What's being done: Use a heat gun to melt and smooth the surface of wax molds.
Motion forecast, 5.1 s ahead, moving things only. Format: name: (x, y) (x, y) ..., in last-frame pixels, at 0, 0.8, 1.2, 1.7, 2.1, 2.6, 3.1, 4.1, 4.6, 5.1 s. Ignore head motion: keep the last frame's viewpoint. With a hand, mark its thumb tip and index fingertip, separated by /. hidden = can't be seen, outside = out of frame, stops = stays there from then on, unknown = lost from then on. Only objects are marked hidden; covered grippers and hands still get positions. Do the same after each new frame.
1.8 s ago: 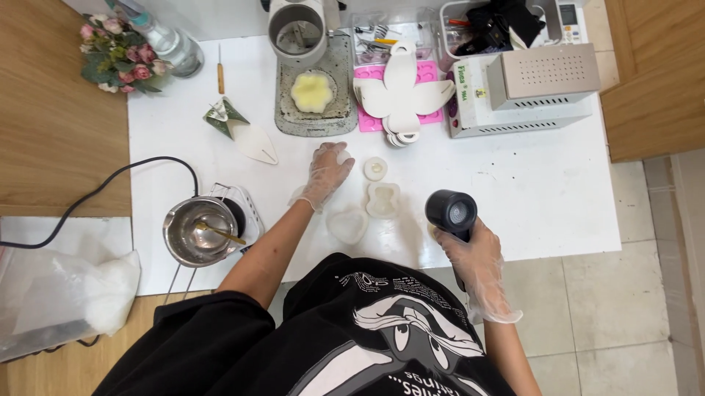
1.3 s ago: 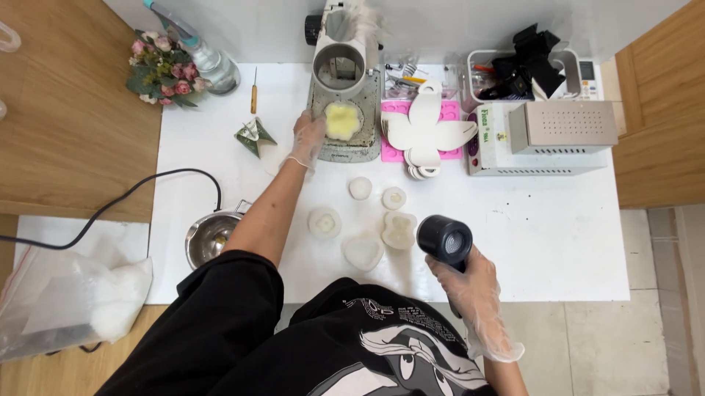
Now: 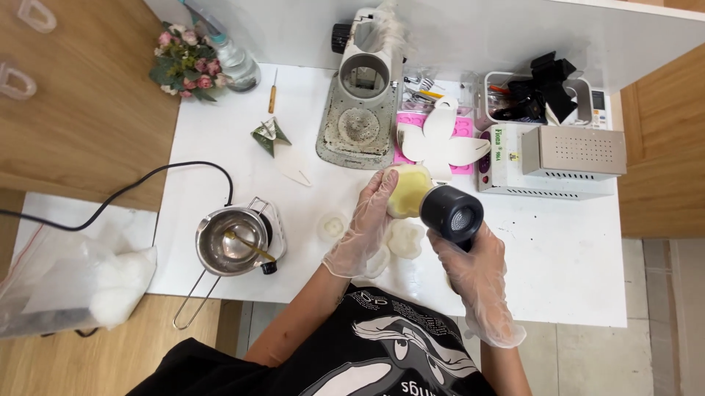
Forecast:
black handheld heat gun: (452, 217) (451, 232) (451, 233) (453, 232) (447, 235) (448, 233) (470, 221) (456, 227) (452, 227) (448, 228)
flower-shaped mold with yellow wax: (408, 190) (414, 199) (412, 202) (410, 211) (399, 213) (404, 210) (421, 214) (414, 207) stops
left hand: (390, 172)/(405, 168) (396, 187)/(410, 176) (379, 177)/(416, 175) (392, 185)/(416, 185) (390, 185)/(396, 188) (387, 185)/(396, 189) (405, 196)/(418, 193) (398, 186)/(411, 187) (391, 181)/(404, 185) (390, 182)/(405, 184)
right hand: (431, 233)/(444, 222) (430, 253)/(443, 237) (431, 253)/(442, 240) (433, 253)/(443, 240) (426, 256)/(436, 245) (420, 253)/(426, 242) (446, 241)/(447, 233) (437, 248)/(442, 235) (429, 242)/(437, 233) (426, 244)/(434, 238)

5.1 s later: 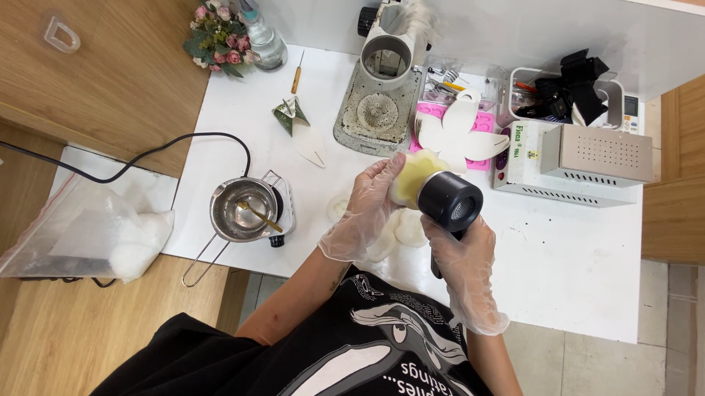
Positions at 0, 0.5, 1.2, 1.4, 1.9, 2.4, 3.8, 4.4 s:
black handheld heat gun: (449, 205) (452, 205) (450, 211) (453, 207) (460, 206) (464, 208) (486, 213) (504, 212)
flower-shaped mold with yellow wax: (416, 179) (415, 187) (419, 181) (419, 183) (423, 185) (427, 187) (432, 188) (408, 190)
left hand: (396, 154)/(411, 161) (403, 159)/(424, 168) (401, 162)/(416, 169) (401, 163)/(418, 173) (405, 167)/(420, 175) (418, 186)/(423, 174) (403, 179)/(422, 164) (378, 156)/(430, 164)
right hand: (427, 218)/(435, 214) (428, 220)/(436, 213) (426, 226)/(433, 218) (430, 223)/(436, 217) (434, 220)/(439, 214) (438, 223)/(444, 214) (450, 226)/(452, 211) (462, 225)/(472, 197)

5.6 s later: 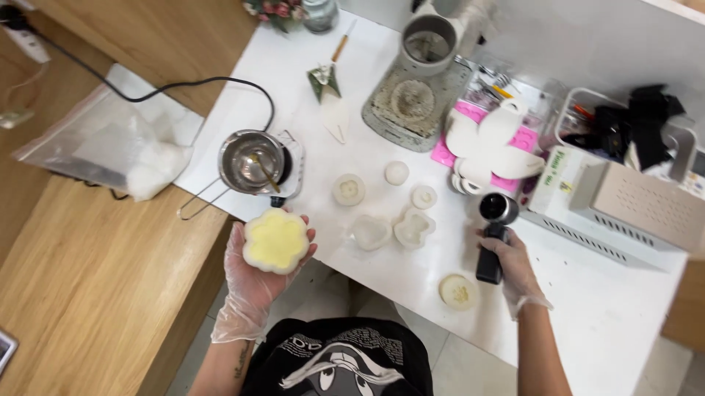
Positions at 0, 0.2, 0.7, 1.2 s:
black handheld heat gun: (496, 220) (493, 206) outside (447, 5)
flower-shaped mold with yellow wax: (275, 240) (265, 239) (228, 239) (192, 253)
left hand: (234, 221)/(284, 208) (220, 224)/(272, 208) (177, 227)/(234, 203) (139, 246)/(195, 219)
right hand: (484, 239)/(480, 229) (487, 233)/(489, 213) (461, 32)/(485, 5) (430, 25)/(446, 10)

